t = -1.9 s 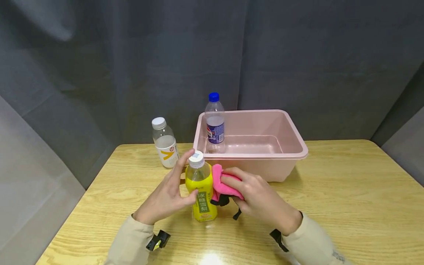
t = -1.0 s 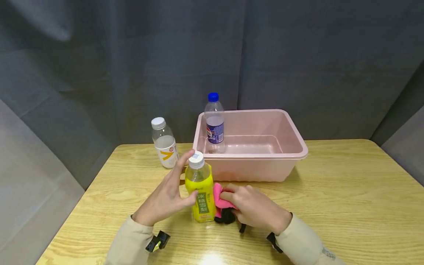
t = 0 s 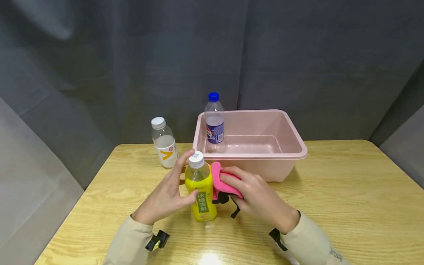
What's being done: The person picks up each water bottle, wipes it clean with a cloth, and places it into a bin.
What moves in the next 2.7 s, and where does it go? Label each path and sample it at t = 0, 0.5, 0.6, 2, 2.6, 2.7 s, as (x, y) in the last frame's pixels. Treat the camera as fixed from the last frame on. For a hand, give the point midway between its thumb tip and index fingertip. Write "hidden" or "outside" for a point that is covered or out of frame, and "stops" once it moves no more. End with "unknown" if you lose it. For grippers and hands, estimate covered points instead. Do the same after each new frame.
yellow-label bottle with white cap: (201, 191) (201, 191) (201, 191) (204, 188) (199, 164) (199, 161)
pink cloth with black trim: (225, 183) (223, 202) (224, 202) (248, 203) stops
left hand: (203, 170) (203, 170) (203, 170) (190, 168) (171, 159) (172, 159)
right hand: (231, 182) (232, 203) (232, 203) (257, 198) stops

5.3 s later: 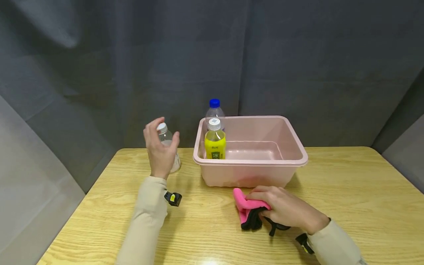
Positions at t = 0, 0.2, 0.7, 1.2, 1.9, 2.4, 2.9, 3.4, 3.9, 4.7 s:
clear bottle with white label and white cap: (168, 146) (168, 146) (168, 153) (181, 179) (195, 203) stops
pink cloth with black trim: (250, 208) (249, 208) (249, 208) (247, 209) (245, 204) (222, 185) (219, 195) (217, 222) (221, 213) (216, 190)
left hand: (180, 126) (168, 127) (174, 136) (188, 167) (204, 190) stops
right hand: (258, 203) (258, 203) (258, 203) (256, 204) (255, 197) (232, 187) (234, 201) (234, 223) (231, 206) (228, 193)

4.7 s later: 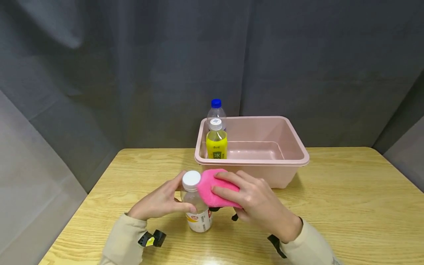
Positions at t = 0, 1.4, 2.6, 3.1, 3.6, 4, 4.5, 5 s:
pink cloth with black trim: (218, 189) (222, 200) (221, 221) (222, 217) (218, 188) (220, 194) (220, 219) (221, 221)
right hand: (229, 192) (231, 196) (233, 216) (232, 212) (228, 189) (230, 197) (233, 217) (232, 216)

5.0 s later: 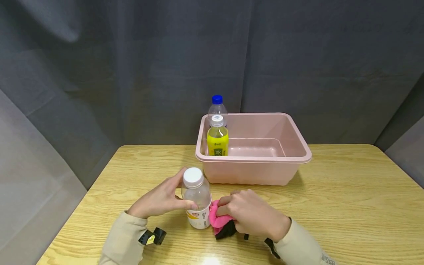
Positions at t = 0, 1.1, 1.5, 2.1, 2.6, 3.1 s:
pink cloth with black trim: (222, 219) (220, 192) (221, 206) (220, 220) (221, 199) (226, 180)
right hand: (233, 214) (232, 195) (233, 207) (233, 215) (235, 198) (236, 181)

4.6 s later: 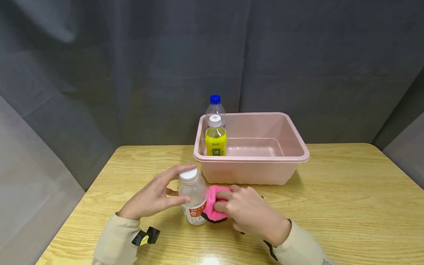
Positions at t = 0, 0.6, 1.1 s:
pink cloth with black trim: (215, 204) (216, 216) (215, 183)
right hand: (232, 210) (228, 214) (225, 185)

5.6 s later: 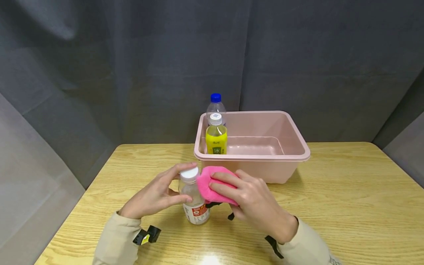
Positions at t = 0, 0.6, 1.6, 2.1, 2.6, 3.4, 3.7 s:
pink cloth with black trim: (217, 185) (218, 215) (218, 190) (218, 187) (218, 213) (220, 190) (219, 187)
right hand: (226, 190) (230, 213) (228, 193) (228, 192) (230, 211) (229, 195) (227, 192)

